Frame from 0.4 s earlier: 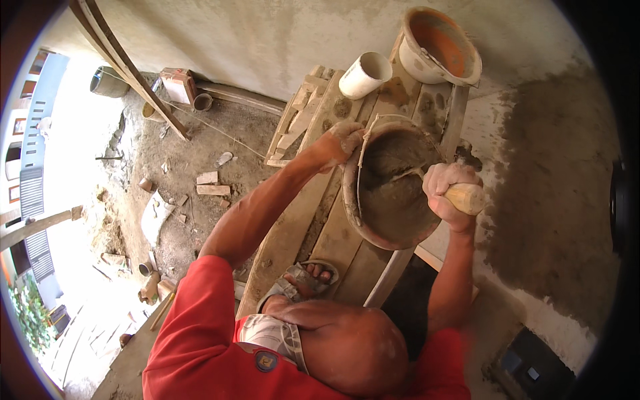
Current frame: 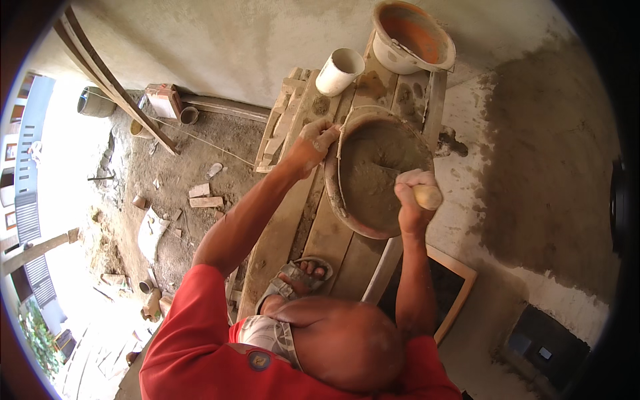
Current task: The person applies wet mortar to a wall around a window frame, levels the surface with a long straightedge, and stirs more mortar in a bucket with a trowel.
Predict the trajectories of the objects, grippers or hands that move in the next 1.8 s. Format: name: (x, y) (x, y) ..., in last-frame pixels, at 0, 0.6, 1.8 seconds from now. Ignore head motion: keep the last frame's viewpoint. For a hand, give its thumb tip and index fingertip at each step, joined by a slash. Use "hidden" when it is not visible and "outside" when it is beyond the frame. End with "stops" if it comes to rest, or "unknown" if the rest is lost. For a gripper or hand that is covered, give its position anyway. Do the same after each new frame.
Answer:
trowel with wooden handle: (405, 183) (419, 209) (377, 160)
left hand: (340, 128)/(343, 138) (336, 184)/(337, 180) (352, 137)/(353, 138)
right hand: (401, 186)/(410, 185) (419, 213)/(436, 215) (380, 177)/(386, 165)

